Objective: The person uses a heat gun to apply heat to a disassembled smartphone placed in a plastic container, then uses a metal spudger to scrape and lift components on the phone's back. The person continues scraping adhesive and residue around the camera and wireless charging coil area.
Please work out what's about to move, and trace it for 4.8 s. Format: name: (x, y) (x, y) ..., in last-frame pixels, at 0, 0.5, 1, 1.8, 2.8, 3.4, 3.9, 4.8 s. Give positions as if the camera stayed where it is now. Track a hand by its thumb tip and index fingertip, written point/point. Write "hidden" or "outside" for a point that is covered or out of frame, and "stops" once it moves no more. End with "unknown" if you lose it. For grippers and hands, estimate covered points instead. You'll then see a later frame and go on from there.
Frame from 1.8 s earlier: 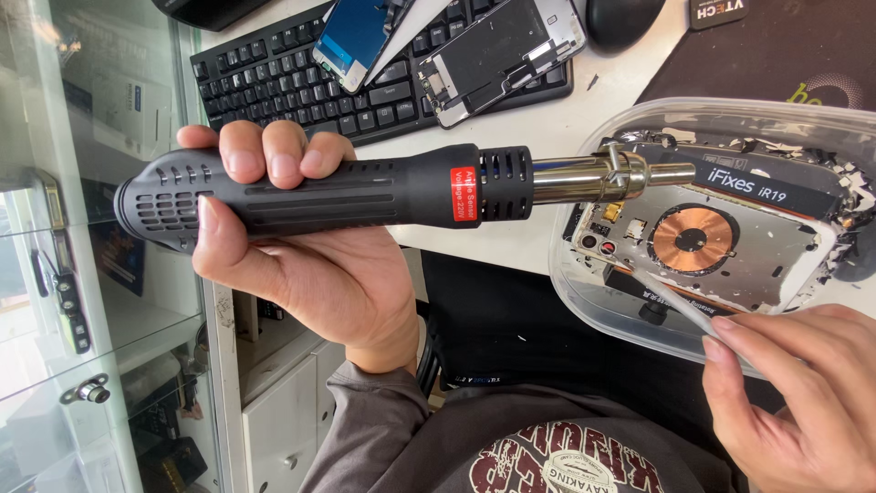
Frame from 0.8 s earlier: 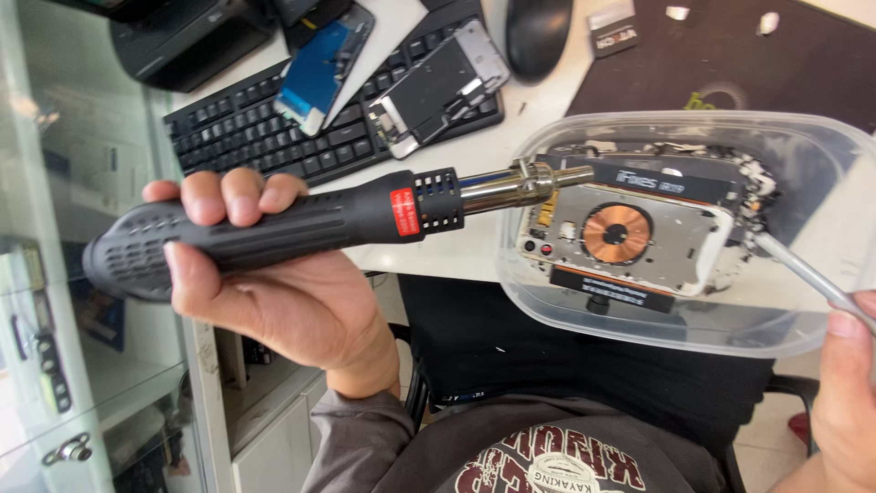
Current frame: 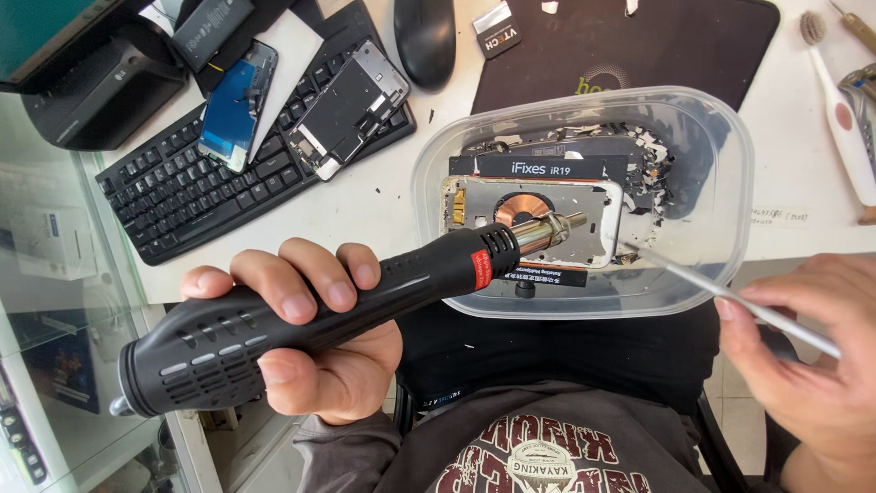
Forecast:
silver metal spudger: (732, 297) (763, 130) (624, 98) (627, 104) (620, 114) (686, 117) (677, 118) (584, 130)
left hand: (278, 364)/(230, 293) (319, 369)/(247, 290) (323, 372)/(253, 293) (324, 364)/(258, 286) (328, 364)/(260, 287) (329, 364)/(260, 287) (328, 362)/(257, 287) (323, 367)/(252, 290)
right hand: (735, 308)/(762, 291) (780, 120)/(762, 125) (623, 86)/(615, 23) (634, 82)/(607, 9) (633, 65)/(592, 33) (716, 79)/(695, 13) (697, 67)/(669, 15) (597, 77)/(556, 47)

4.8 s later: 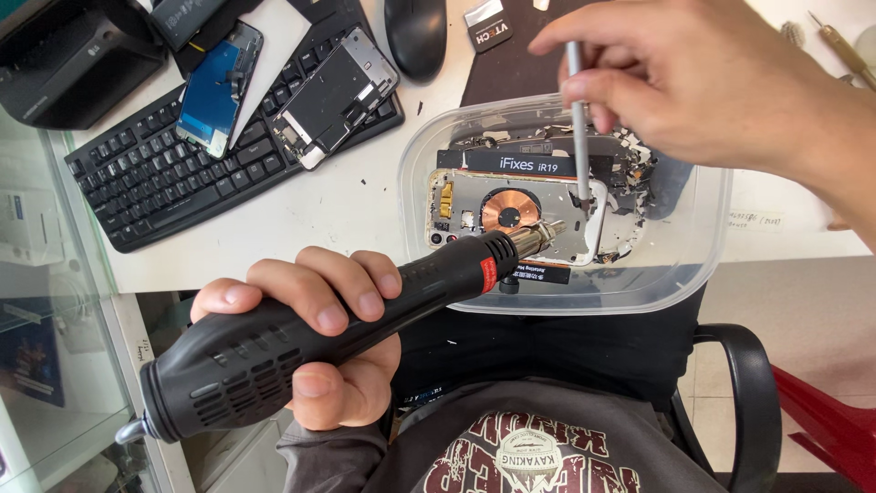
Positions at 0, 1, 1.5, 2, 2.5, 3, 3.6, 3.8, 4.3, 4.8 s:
black heat gun with metal nozzle: (372, 310) (373, 310) (375, 308) (375, 311) (373, 314) (390, 315) (390, 312) (389, 318) (390, 320) (382, 320)
silver metal spudger: (579, 130) (559, 170) (593, 129) (577, 136) (544, 166) hidden hidden hidden hidden (570, 190)
left hand: (313, 374)/(239, 294) (315, 376)/(246, 302) (321, 371)/(248, 298) (321, 375)/(241, 298) (319, 379)/(248, 307) (334, 385)/(262, 302) (332, 384)/(272, 309) (332, 391)/(267, 313) (334, 396)/(272, 316) (326, 395)/(261, 315)
right hand: (593, 77)/(552, 45) (535, 146)/(500, 104) (591, 76)/(556, 43) (573, 76)/(534, 51) (496, 139)/(455, 108) (484, 188)/(477, 190) (454, 198)/(456, 188) (470, 193)/(464, 189) (471, 208)/(485, 203) (550, 171)/(485, 147)

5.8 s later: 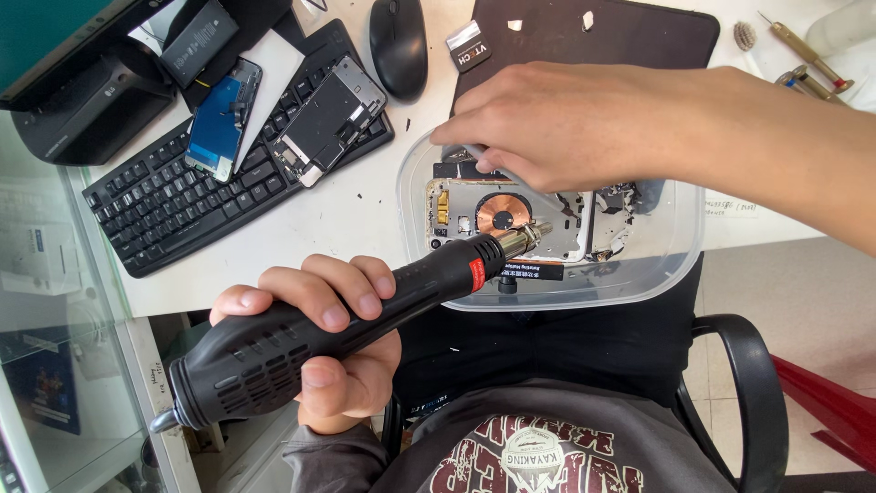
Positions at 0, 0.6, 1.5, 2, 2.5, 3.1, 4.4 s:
black heat gun with metal nozzle: (370, 305) (369, 307) (383, 309) (387, 308) (388, 306) (389, 306) (390, 313)
silver metal spudger: (506, 173) (599, 141) (481, 149) (513, 161) (550, 175) (539, 187) hidden
left hand: (323, 373)/(263, 306) (319, 365)/(253, 299) (329, 376)/(271, 307) (334, 375)/(279, 310) (337, 374)/(277, 307) (338, 372)/(277, 307) (337, 381)/(283, 318)
right hand: (475, 166)/(422, 139) (618, 107)/(586, 50) (493, 165)/(471, 140) (506, 207)/(495, 168) (520, 147)/(479, 111) (509, 160)/(463, 129) (514, 210)/(473, 186)

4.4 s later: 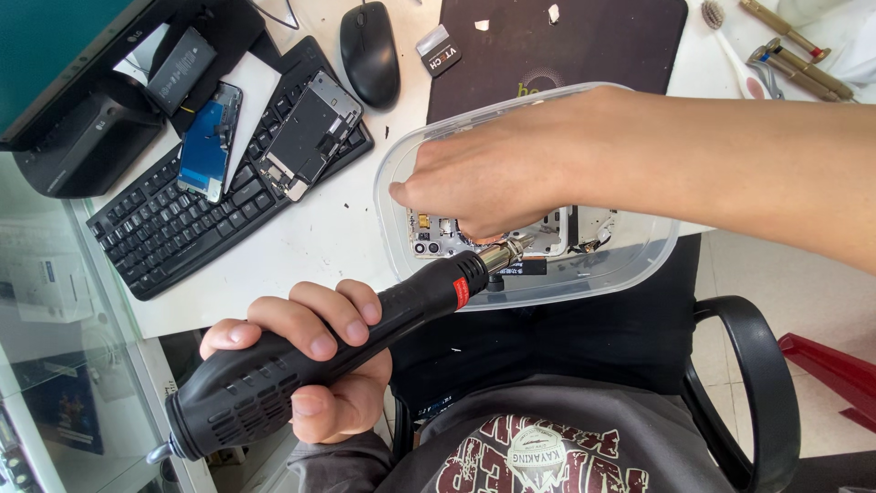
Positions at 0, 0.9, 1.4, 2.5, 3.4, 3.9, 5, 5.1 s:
black heat gun with metal nozzle: (359, 330) (359, 329) (359, 328) (366, 331) (383, 324) (386, 334) stops
silver metal spudger: hidden (483, 195) (591, 144) hidden hidden (414, 217) hidden hidden
left hand: (305, 400)/(255, 342) (307, 399)/(255, 342) (308, 397)/(252, 334) (313, 401)/(249, 335) (335, 400)/(275, 340) (333, 410)/(266, 347) stops
right hand: (482, 218)/(442, 196) (447, 172)/(400, 148) (602, 106)/(575, 41) (484, 210)/(422, 186) (461, 212)/(443, 209) (452, 206)/(428, 218) (475, 205)/(453, 203) (479, 209)/(459, 209)

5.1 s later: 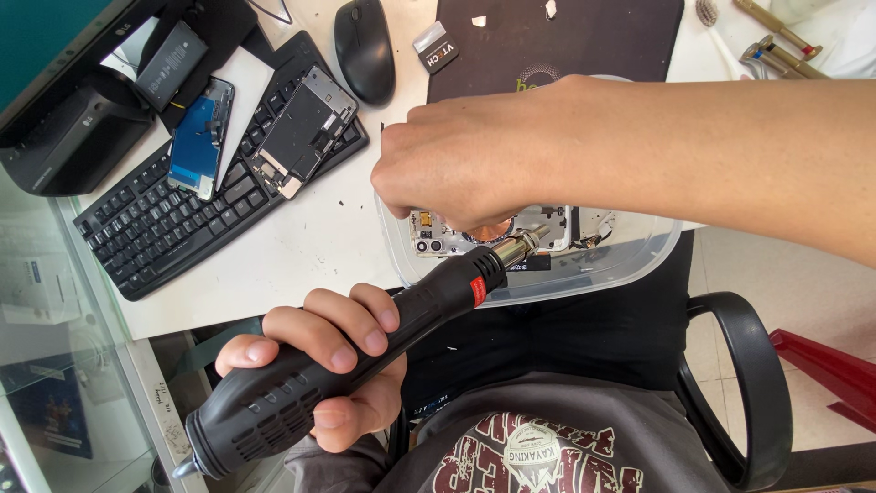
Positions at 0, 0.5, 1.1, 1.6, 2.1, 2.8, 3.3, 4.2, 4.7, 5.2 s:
black heat gun with metal nozzle: (381, 338) (384, 340) (380, 343) (380, 345) (382, 345) (349, 353) (293, 361) (305, 316) (303, 303) (319, 290)
silver metal spudger: hidden hidden hidden hidden hidden (420, 183) (745, 191) (634, 299) (582, 253) (579, 258)
left hand: (329, 417)/(260, 354) (333, 418)/(263, 354) (328, 422)/(270, 359) (329, 429)/(269, 365) (328, 428)/(271, 363) (292, 443)/(237, 381) (221, 443)/(164, 391) (231, 391)/(172, 330) (231, 388)/(167, 322) (255, 370)/(190, 298)
right hand: (477, 208)/(457, 208) (457, 212)/(408, 218) (466, 207)/(412, 214) (452, 218)/(436, 215) (445, 239)/(418, 220) (419, 193)/(396, 175) (770, 189)/(776, 186) (627, 306)/(651, 284) (584, 256)/(594, 244) (577, 254)/(587, 244)

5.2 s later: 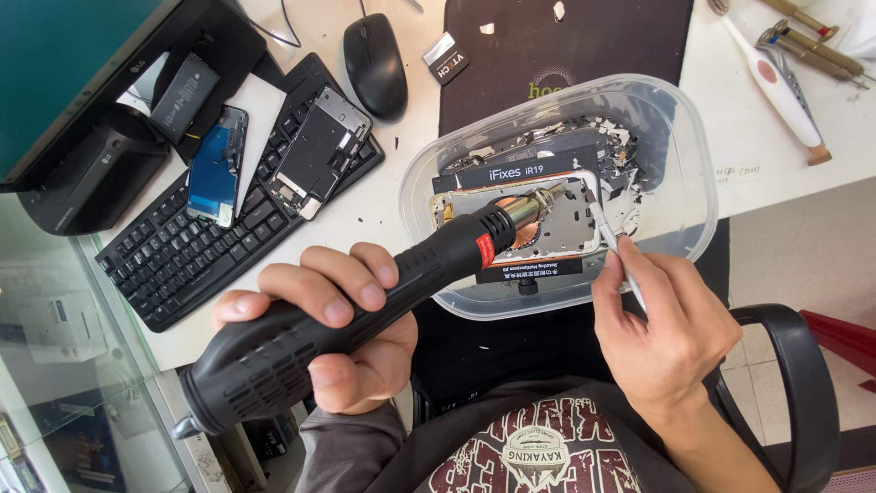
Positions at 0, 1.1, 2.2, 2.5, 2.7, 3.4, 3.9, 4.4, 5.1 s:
black heat gun with metal nozzle: (381, 297) (393, 295) (393, 294) (394, 294) (392, 293) (395, 297) (402, 292) (360, 282) (357, 283)
silver metal spudger: (619, 253) (605, 242) (610, 249) (612, 245) (604, 238) (606, 227) (603, 230) (602, 246) (587, 234)
left hand: (331, 377)/(258, 312) (341, 371)/(266, 297) (341, 363)/(276, 295) (343, 360)/(275, 294) (344, 359)/(276, 293) (342, 362)/(274, 296) (343, 349)/(278, 288) (281, 348)/(226, 288) (288, 348)/(233, 289)
right hand: (615, 250)/(626, 239) (610, 256)/(619, 245) (615, 259)/(619, 249) (613, 260)/(621, 250) (607, 260)/(615, 249) (604, 254)/(610, 237) (605, 251)/(613, 237) (602, 256)/(610, 247) (595, 249)/(601, 239)

